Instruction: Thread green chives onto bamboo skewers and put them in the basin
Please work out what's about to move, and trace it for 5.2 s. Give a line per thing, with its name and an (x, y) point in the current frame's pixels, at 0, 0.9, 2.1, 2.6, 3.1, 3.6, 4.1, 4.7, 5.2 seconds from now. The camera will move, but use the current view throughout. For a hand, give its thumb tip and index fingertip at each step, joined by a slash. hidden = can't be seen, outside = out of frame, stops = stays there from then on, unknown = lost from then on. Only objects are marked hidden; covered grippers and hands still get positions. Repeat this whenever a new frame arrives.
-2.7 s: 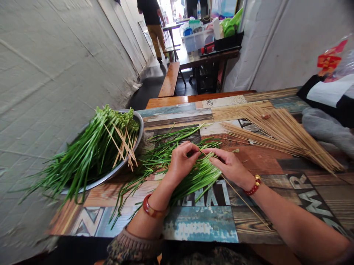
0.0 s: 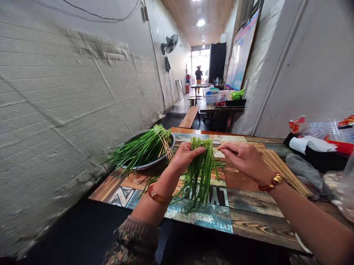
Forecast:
bunch of green chives on a bamboo skewer: (200, 166) (117, 143) (145, 141) stops
left hand: (207, 150)/(208, 149) (107, 159)/(114, 153) (148, 149)/(145, 137) (148, 162)/(143, 156) (136, 194)/(131, 190) (168, 187)/(154, 179) (185, 163)/(180, 153) (208, 169)/(206, 162) (221, 163)/(220, 159)
right hand: (222, 151)/(216, 153) (150, 135)/(150, 139) (205, 166)/(204, 164) (210, 175)/(206, 176) (215, 177)/(211, 178) (215, 176)/(210, 178) (216, 168)/(212, 169) (246, 156)/(246, 157) (244, 153)/(242, 157)

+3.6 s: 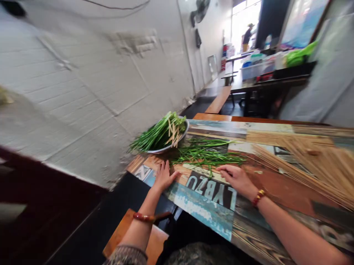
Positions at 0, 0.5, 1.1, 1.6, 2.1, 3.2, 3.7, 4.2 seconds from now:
bamboo skewer: hidden hidden hidden hidden hidden (283, 162) (264, 182) (258, 181)
left hand: (178, 171)/(169, 161) (197, 151)/(193, 140) (215, 163)/(214, 154) (234, 158)/(236, 154) (237, 153)/(237, 148) (224, 149)/(226, 146) (232, 163)/(236, 163) (232, 158)/(233, 158)
right hand: (222, 171)/(218, 172) (227, 163)/(223, 163) (281, 155)/(282, 156) (276, 150)/(273, 154) (276, 149)/(274, 152) (274, 153)/(270, 149) (251, 157)/(249, 151) (245, 161)/(242, 154)

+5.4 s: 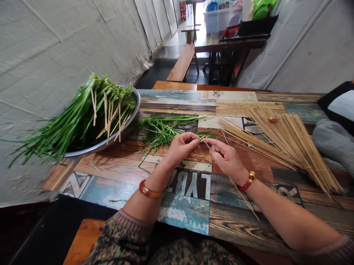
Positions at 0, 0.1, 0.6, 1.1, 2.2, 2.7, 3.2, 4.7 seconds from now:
green chive stalk: (188, 144) (188, 144) (189, 146) (182, 134) (164, 113) (204, 149) (189, 152) (189, 144)
left hand: (202, 140)/(201, 144) (202, 140)/(200, 143) (201, 144)/(200, 147) (191, 131)/(192, 129) (180, 112)/(181, 111) (215, 152)/(218, 147) (196, 151)/(199, 150) (201, 141)/(202, 145)
right hand: (213, 153)/(203, 142) (213, 153)/(203, 143) (212, 151)/(203, 142) (214, 145)/(208, 135) (216, 148)/(208, 136) (215, 146)/(211, 137) (217, 145)/(211, 134) (210, 152)/(202, 142)

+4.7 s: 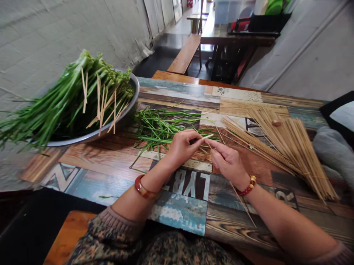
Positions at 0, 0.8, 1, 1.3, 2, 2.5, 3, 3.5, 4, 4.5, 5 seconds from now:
bamboo skewer: (231, 183) (232, 185) (232, 185) (232, 185) (232, 187) (231, 187) (235, 190) (224, 210) (226, 197) (233, 189) (232, 189)
green chive stalk: (191, 141) (191, 140) (192, 140) (193, 140) (192, 141) (196, 144) (190, 156) (189, 155) (193, 150) (196, 150) (196, 152)
left hand: (203, 140)/(204, 144) (203, 141)/(202, 145) (204, 141)/(202, 146) (204, 141)/(203, 146) (205, 142)/(203, 146) (208, 146)/(206, 149) (193, 140)/(196, 141) (196, 142)/(196, 146) (198, 137)/(199, 138) (205, 141)/(203, 143) (209, 145)/(205, 149)
right hand: (212, 151)/(203, 141) (210, 152)/(202, 142) (211, 151)/(202, 143) (210, 151)/(203, 143) (210, 150)/(206, 141) (210, 148)/(210, 144) (205, 159)/(204, 156) (205, 159)/(201, 152) (208, 153)/(204, 143) (209, 151)/(206, 142) (208, 150)/(213, 139)

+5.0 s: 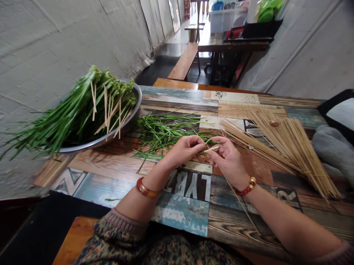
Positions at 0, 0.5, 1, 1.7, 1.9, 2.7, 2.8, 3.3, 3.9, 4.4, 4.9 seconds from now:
right hand: (208, 152)/(212, 141) (209, 151)/(205, 148) (209, 151)/(205, 148) (209, 151)/(205, 150) stops

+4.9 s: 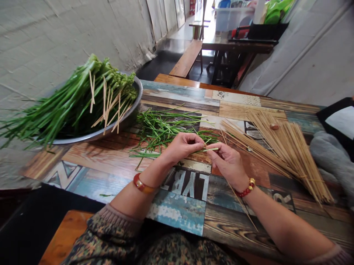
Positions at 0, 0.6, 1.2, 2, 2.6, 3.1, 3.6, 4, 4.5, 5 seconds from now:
bamboo skewer: (231, 188) (230, 187) (230, 190) (227, 183) (228, 183) (230, 195) (234, 190) (234, 186) (233, 186) (231, 184)
green chive stalk: (196, 151) (197, 152) (196, 153) (195, 151) (196, 152) (185, 167) (191, 154) (197, 149) stops
green chive stalk: hidden hidden hidden hidden hidden hidden hidden (188, 124) (186, 124) (192, 138)
left hand: (209, 147)/(205, 150) (209, 148)/(205, 151) (209, 150)/(206, 154) (205, 145)/(205, 150) (202, 142)/(203, 147) (195, 147)/(197, 148) (190, 130)/(192, 132) (203, 122)/(205, 123) (202, 123)/(204, 124) (208, 136)/(203, 138)
right hand: (208, 151)/(206, 150) (208, 151)/(210, 144) (208, 152)/(210, 148) (208, 152)/(207, 155) (207, 155)/(210, 161) (201, 173)/(206, 178) (206, 158)/(210, 163) (212, 151)/(215, 158) (213, 150)/(214, 155) (212, 151)/(212, 156)

